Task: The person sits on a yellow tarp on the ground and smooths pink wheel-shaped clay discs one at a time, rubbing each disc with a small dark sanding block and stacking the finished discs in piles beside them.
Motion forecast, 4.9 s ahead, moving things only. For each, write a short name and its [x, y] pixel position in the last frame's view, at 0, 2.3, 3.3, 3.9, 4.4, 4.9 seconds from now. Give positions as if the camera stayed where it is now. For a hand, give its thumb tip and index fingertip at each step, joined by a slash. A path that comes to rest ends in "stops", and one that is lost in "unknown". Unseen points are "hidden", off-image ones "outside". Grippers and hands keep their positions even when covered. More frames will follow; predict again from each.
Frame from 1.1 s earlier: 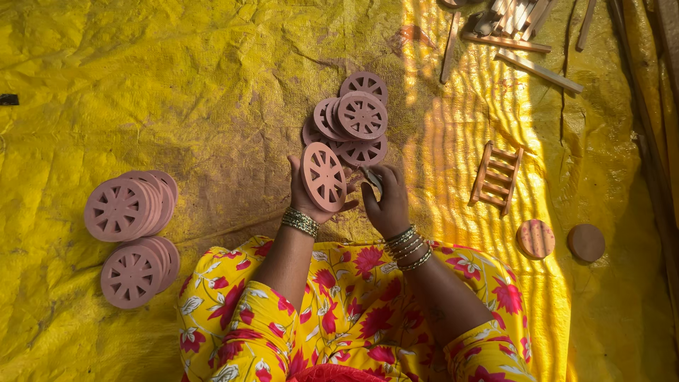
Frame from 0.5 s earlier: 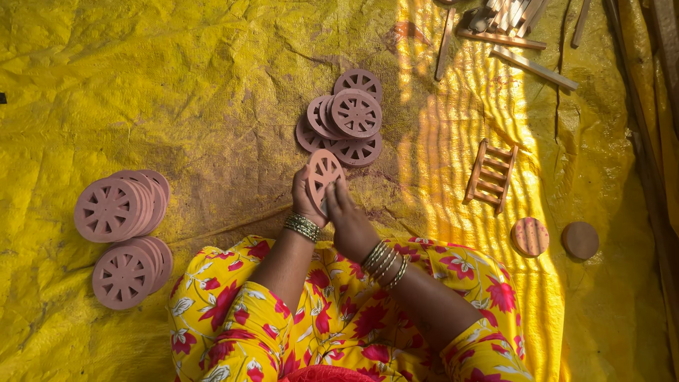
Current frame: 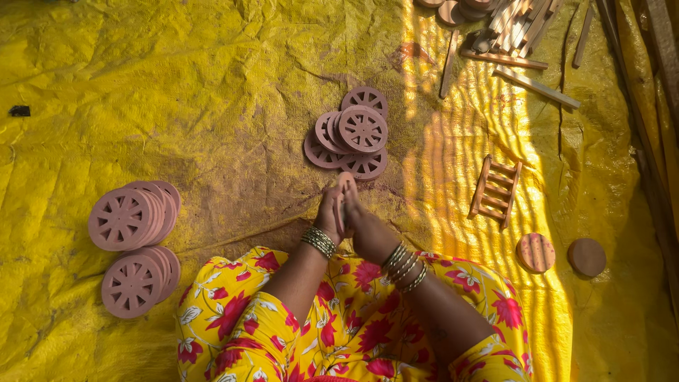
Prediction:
pink spoked wheel disc: [341, 205] hidden [383, 221] hidden hidden [360, 219]
dark sandpaper piece: hidden [349, 211] [391, 173] hidden hidden hidden
left hand: [338, 182]/[351, 185] [357, 193]/[379, 187] [375, 207]/[397, 207] [379, 236]/[385, 221] [377, 240]/[373, 231] [366, 232]/[358, 226]
right hand: [361, 233]/[350, 193] [357, 210]/[359, 183] [397, 175]/[391, 162] [369, 197]/[370, 198] [353, 208]/[356, 208] [364, 190]/[367, 200]

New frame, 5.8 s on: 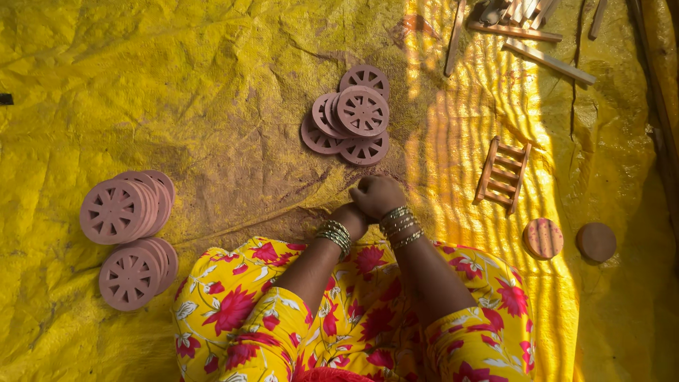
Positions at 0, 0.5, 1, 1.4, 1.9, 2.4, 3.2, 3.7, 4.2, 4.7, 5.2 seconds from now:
pink spoked wheel disc: [357, 209] [355, 211] [364, 209] [355, 209] [360, 207] [364, 205] [369, 202] [354, 184] [348, 187] [330, 203] [342, 199]
dark sandpaper piece: hidden hidden [377, 196] [378, 195] [380, 195] [382, 194] [366, 193] [354, 192] [379, 198] [363, 198] [345, 197]
left hand: [368, 218]/[366, 215] [355, 220]/[358, 208] [359, 223]/[366, 208] [359, 219]/[362, 207] [362, 220]/[364, 213] [357, 218]/[361, 203] [352, 200]/[373, 185] [339, 189]/[353, 171] [326, 182]/[327, 176] [317, 183]/[323, 165] [325, 191]/[351, 176]
right hand: [351, 188]/[358, 189] [344, 186]/[354, 183] [361, 175]/[360, 179] [350, 181]/[357, 178] [336, 190]/[346, 181] [373, 173]/[378, 180] [376, 176]/[392, 148] [352, 204]/[360, 169] [387, 166]/[364, 168] [340, 229]/[334, 191] [349, 198]/[355, 170]

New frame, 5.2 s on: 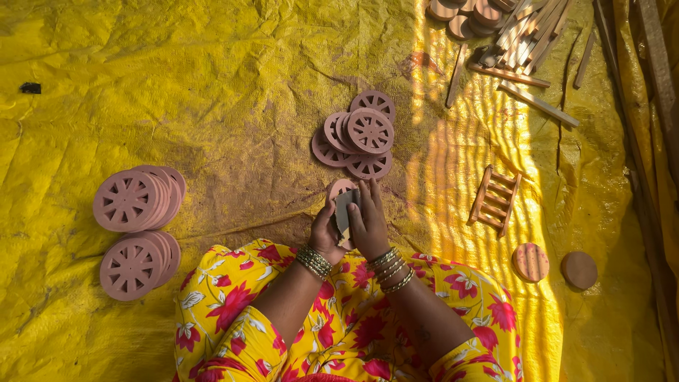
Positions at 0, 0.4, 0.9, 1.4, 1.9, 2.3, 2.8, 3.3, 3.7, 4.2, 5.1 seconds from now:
pink spoked wheel disc: [343, 211] [331, 200] [334, 211] [367, 219] [373, 235] [367, 235] [366, 230] [365, 225] [370, 223] [345, 192] [342, 194]
dark sandpaper piece: [346, 210] [312, 235] [342, 194] [371, 191] [364, 203] [358, 210] [367, 208] [375, 206] [379, 209] [356, 194] [379, 192]
left hand: [328, 202]/[353, 191] [303, 189]/[332, 181] [319, 201]/[347, 185] [362, 249]/[374, 202] [374, 260]/[376, 214] [370, 252]/[370, 217] [362, 237]/[369, 227] [352, 239]/[367, 221] [356, 237]/[372, 218] [325, 196]/[336, 187] [328, 190]/[320, 184]
right hand: [350, 211]/[357, 185] [322, 247]/[332, 201] [342, 221]/[345, 189] [384, 193]/[369, 180] [370, 195]/[353, 193] [364, 214]/[353, 207] [354, 218]/[349, 204] [372, 198]/[361, 193] [382, 193]/[370, 191] [339, 222]/[347, 193] [370, 201]/[365, 186]

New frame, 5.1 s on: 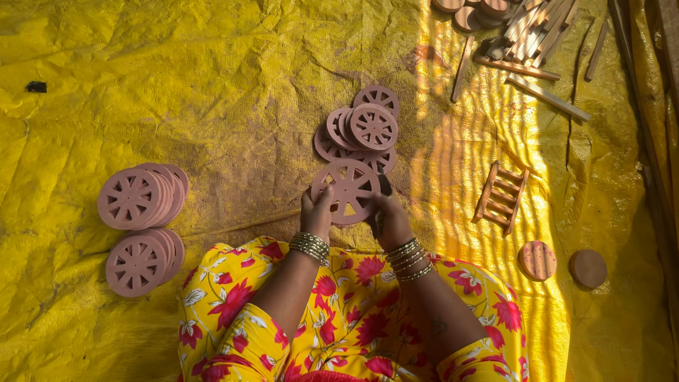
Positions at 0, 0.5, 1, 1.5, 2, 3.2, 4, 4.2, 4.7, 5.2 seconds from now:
pink spoked wheel disc: [346, 191] [330, 199] [336, 196] [335, 198] [334, 201] [349, 187] [344, 198] [338, 196] [344, 197] [334, 196]
dark sandpaper piece: [383, 189] [340, 221] [359, 204] [354, 205] [353, 206] [366, 196] [362, 204] [354, 207] [361, 208] [377, 200]
left hand: [332, 187]/[324, 181] [320, 188]/[330, 178] [317, 191]/[339, 180] [320, 192]/[342, 183] [322, 194]/[338, 180] [327, 197]/[348, 180] [335, 209]/[343, 179] [324, 201]/[347, 194] [342, 214]/[342, 173] [326, 202]/[341, 183]
right hand: [374, 198]/[369, 183] [333, 238]/[337, 203] [347, 215]/[353, 201] [345, 217]/[349, 205] [344, 221]/[349, 206] [354, 206]/[361, 189] [349, 218]/[351, 206] [348, 218]/[347, 210] [344, 218]/[350, 208] [359, 211]/[365, 201]

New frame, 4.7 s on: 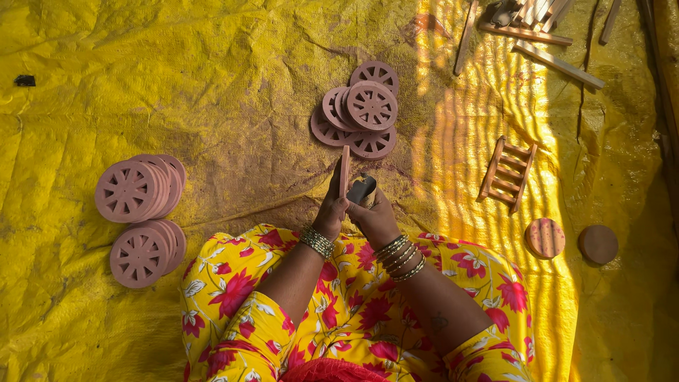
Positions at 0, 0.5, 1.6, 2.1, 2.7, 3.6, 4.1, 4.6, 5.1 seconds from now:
pink spoked wheel disc: [344, 180] [335, 179] [350, 192] [349, 191] [353, 195] [361, 202] [365, 199] [348, 186] [358, 196]
dark sandpaper piece: [362, 191] [378, 182] [376, 180] [376, 173] [381, 169] [381, 171] [393, 162] [392, 163] [379, 173]
left hand: [342, 198]/[342, 156] [326, 187]/[341, 166] [318, 174]/[362, 175] [328, 189]/[356, 182] [325, 179]/[363, 176] [340, 184]/[372, 181] [339, 181]/[375, 181] [332, 181]/[354, 168] [352, 183]/[357, 175]
right hand: [345, 202]/[351, 191] [360, 194]/[367, 183] [369, 195]/[375, 172] [361, 190]/[368, 168] [368, 181]/[376, 160] [374, 183]/[380, 162] [379, 174]/[382, 160] [385, 174]/[396, 163] [381, 173]/[379, 170]

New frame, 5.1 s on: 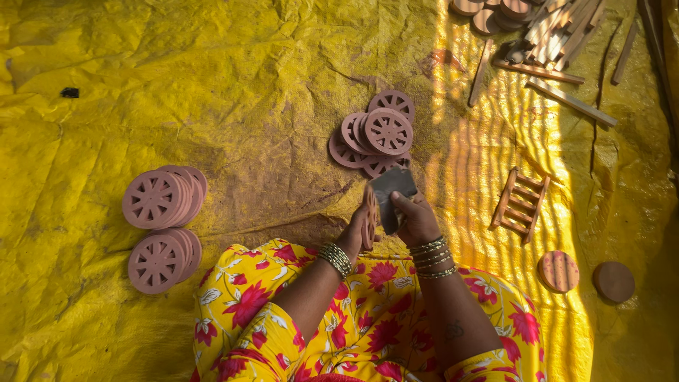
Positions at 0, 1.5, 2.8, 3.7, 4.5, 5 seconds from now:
pink spoked wheel disc: [369, 218] [366, 209] [363, 206] [361, 203] [358, 216] [348, 209]
dark sandpaper piece: [392, 196] [384, 194] [389, 190] [393, 187] [381, 193] [369, 216]
left hand: [364, 204]/[370, 197] [360, 203]/[365, 188] [350, 201]/[367, 194] [344, 201]/[364, 192] [339, 195]/[360, 192] [331, 194]/[363, 188]
right hand: [394, 196]/[392, 193] [383, 203]/[393, 197] [389, 200]/[401, 193] [395, 198]/[404, 189] [385, 204]/[393, 193] [371, 219]/[365, 203]

